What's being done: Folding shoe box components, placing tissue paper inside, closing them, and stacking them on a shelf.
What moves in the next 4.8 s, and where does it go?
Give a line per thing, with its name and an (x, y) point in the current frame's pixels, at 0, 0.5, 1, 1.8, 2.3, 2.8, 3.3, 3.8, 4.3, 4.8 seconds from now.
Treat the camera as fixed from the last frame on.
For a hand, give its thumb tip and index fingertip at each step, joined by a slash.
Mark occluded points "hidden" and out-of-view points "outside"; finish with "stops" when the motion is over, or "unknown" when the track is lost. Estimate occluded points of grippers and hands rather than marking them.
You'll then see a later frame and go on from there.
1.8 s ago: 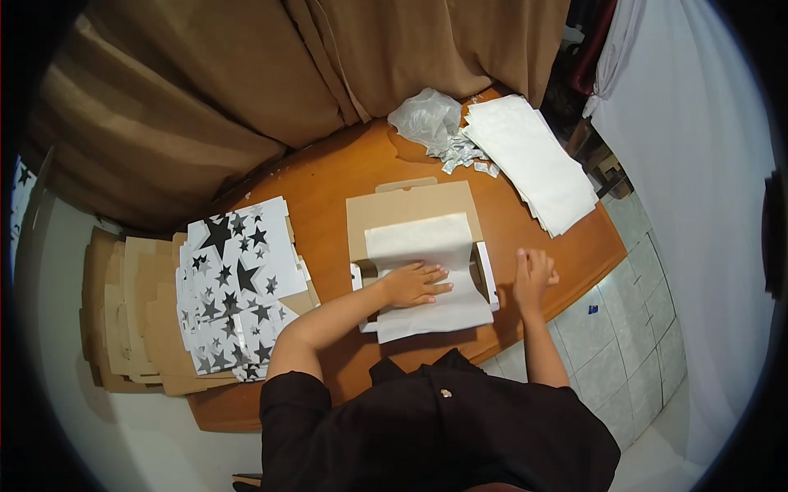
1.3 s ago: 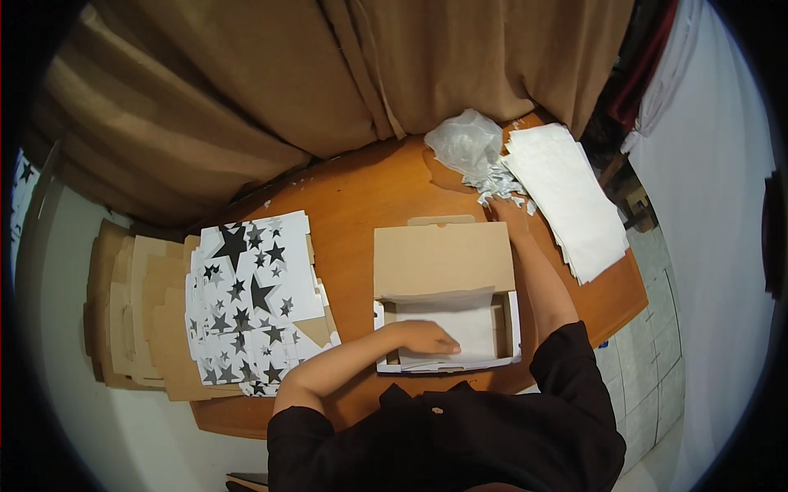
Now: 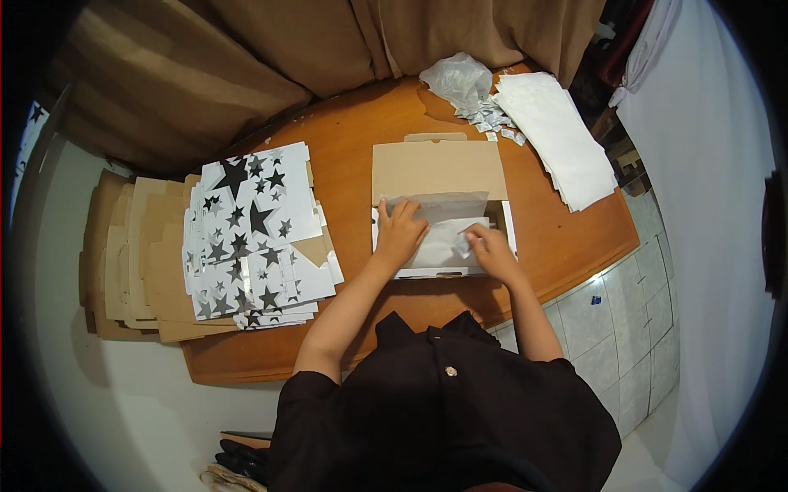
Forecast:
star-patterned shoe box: (441, 214) (441, 214) (441, 214) (439, 219) (441, 225) (440, 242) (438, 242) (438, 239) (437, 227) (436, 227)
small silica gel packet: (464, 241) (461, 244) (466, 243) (447, 249) (447, 249) hidden hidden hidden hidden hidden
left hand: (427, 230)/(422, 229) (424, 237)/(434, 228) (411, 226)/(422, 221) (389, 215)/(365, 189) (349, 211)/(352, 191) (413, 282)/(413, 273) (427, 293)/(426, 290) (407, 277)/(402, 261) (406, 268)/(404, 254) (427, 263)/(422, 246)
right hand: (468, 238)/(466, 237) (465, 240)/(466, 239) (471, 244)/(472, 240) (499, 172)/(516, 160) (518, 203)/(525, 176) (479, 268)/(516, 239) (473, 277)/(505, 253) (477, 280)/(487, 265) (468, 267)/(467, 255) (448, 274)/(444, 268)

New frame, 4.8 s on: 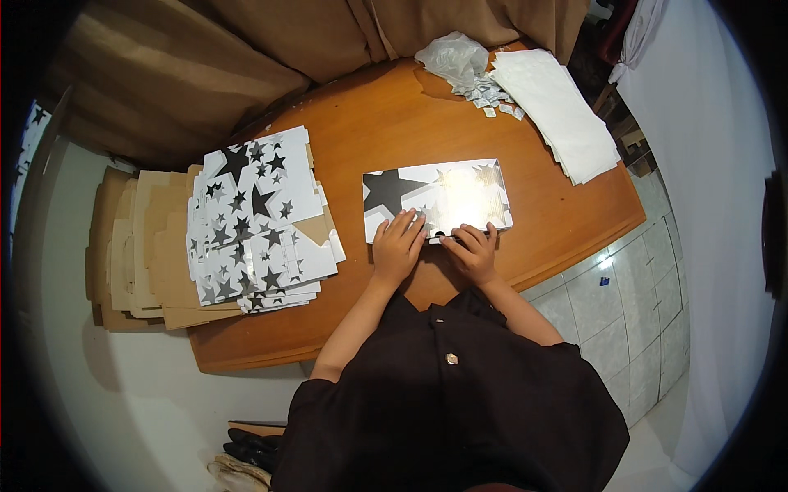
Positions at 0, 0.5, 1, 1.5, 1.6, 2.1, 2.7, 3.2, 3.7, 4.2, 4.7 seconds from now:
star-patterned shoe box: (436, 202) (434, 197) (438, 215) (441, 229) (442, 235) (417, 255) (261, 433) hidden hidden hidden hidden
left hand: (427, 236)/(422, 219) (427, 234)/(420, 220) (425, 257)/(420, 235) (437, 269)/(434, 245) (438, 277)/(432, 252) (418, 305)/(387, 289) (327, 491)/(265, 469) unknown
right hand: (450, 247)/(445, 241) (447, 231)/(449, 219) (478, 203)/(483, 186) (495, 214)/(501, 207) (496, 220)/(502, 218) (466, 275)/(469, 261) (379, 444)/(393, 429) outside unknown

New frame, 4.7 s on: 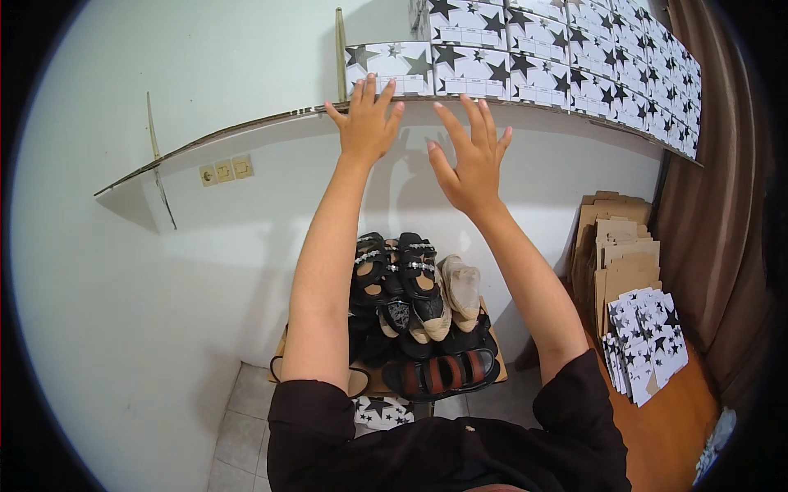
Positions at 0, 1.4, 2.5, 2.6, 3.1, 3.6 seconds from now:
star-patterned shoe box: (649, 339) (658, 332) (687, 412) (673, 434) (655, 457) (672, 443)
left hand: (401, 105)/(391, 83) (614, 394)/(622, 381) (644, 423)/(669, 400) (631, 437)/(658, 422) (615, 447)/(623, 450) (671, 385)/(666, 397)
right hand: (433, 148)/(438, 111) (618, 406)/(636, 393) unknown

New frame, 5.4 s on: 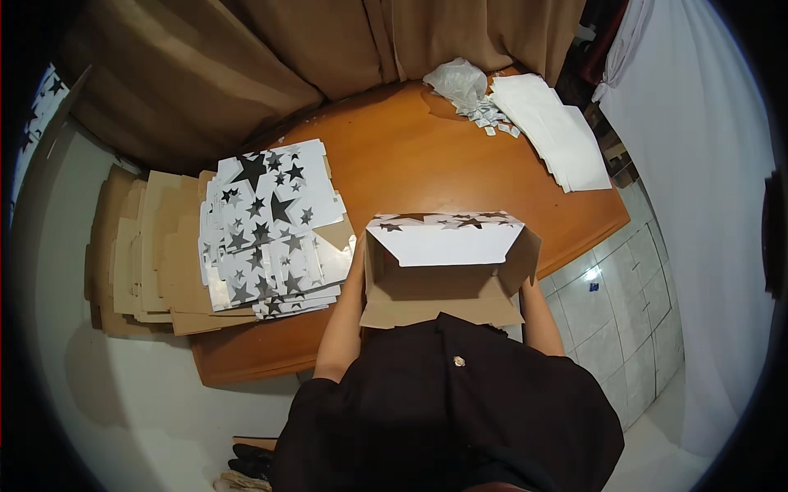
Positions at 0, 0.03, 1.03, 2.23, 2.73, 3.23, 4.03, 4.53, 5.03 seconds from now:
star-patterned shoe box: (446, 268) (449, 266) (446, 251) (440, 239) (432, 241) (431, 240) (431, 235) (429, 236) (427, 242)
left hand: (377, 237)/(390, 233) (377, 231)/(390, 229) (329, 224)/(328, 215) (392, 285)/(393, 221) (390, 252)/(384, 211) (342, 244)/(329, 225) (401, 284)/(393, 252) (404, 274)/(390, 246) (392, 244)/(357, 223)
right hand: (506, 231)/(500, 219) (508, 233)/(503, 222) (526, 215)/(523, 205) (514, 227)/(509, 219) (474, 252)/(470, 237) (477, 244)/(478, 229) (469, 226)/(477, 203) (469, 227)/(479, 204) (461, 238)/(483, 211)

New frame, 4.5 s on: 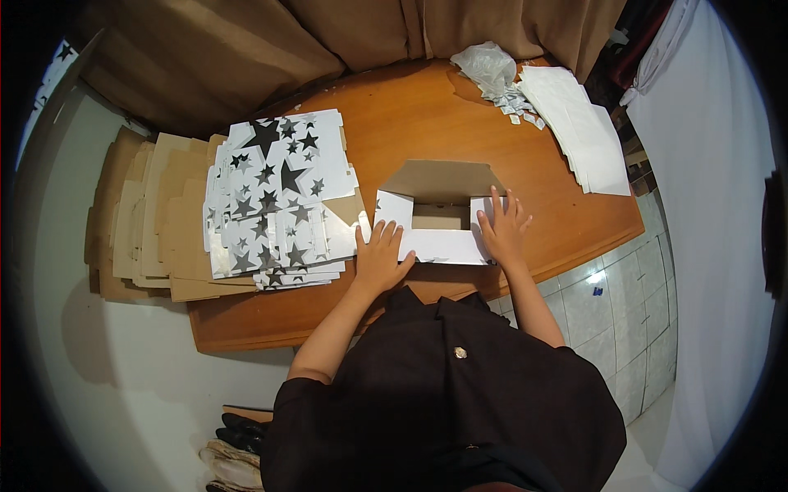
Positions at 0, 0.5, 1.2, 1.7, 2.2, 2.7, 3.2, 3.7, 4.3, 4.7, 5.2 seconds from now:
star-patterned shoe box: (441, 221) (437, 227) (443, 185) (431, 180) (433, 185) (459, 172) (490, 167) stops
white tissue paper sheet: hidden hidden hidden hidden (591, 143) (591, 143) (591, 143) (594, 149) (635, 173) (588, 92) (508, 129)
left hand: (411, 257)/(399, 227) (400, 226)/(366, 201) (339, 179)/(357, 184) (365, 215)/(360, 199) (378, 241)/(377, 218) (397, 235)/(403, 215) (452, 204)/(427, 185) (570, 185)/(573, 170) (611, 155)/(606, 151) (575, 67)/(568, 67) (455, 73)/(453, 82)
right hand: (482, 215)/(495, 191) (473, 225)/(498, 200) (550, 174)/(526, 182) (503, 206)/(500, 195) (500, 238)/(494, 221) (518, 227)/(513, 213) (588, 202)/(591, 193) (581, 201)/(582, 199) (669, 203)/(670, 187) (613, 195)/(606, 165) (562, 201)/(557, 203)

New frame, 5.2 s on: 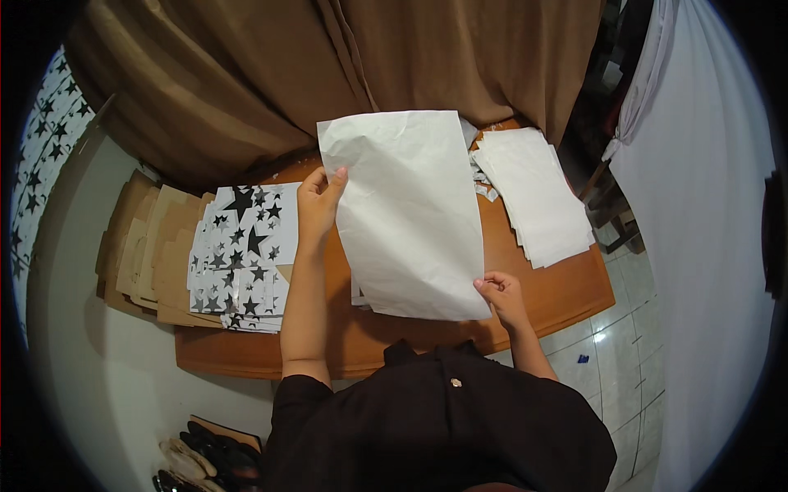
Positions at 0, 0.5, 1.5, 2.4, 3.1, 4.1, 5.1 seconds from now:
white tissue paper sheet: (406, 215) (407, 260) (419, 278) (414, 265) (414, 259) (409, 264) (408, 269)
small silica gel packet: hidden hidden hidden hidden (442, 240) (423, 292) (424, 275)
left hand: (344, 168)/(348, 175) (367, 218)/(347, 187) (426, 292)/(440, 286) (407, 271)/(405, 264) (397, 259)/(387, 228) (411, 272)/(405, 295) (403, 276)/(401, 272)
right hand: (477, 284)/(474, 285) (464, 302)/(468, 307) (491, 275)/(493, 274) (491, 224)/(495, 225) (445, 243)/(441, 242) (427, 289)/(426, 294) (429, 272)/(428, 274)

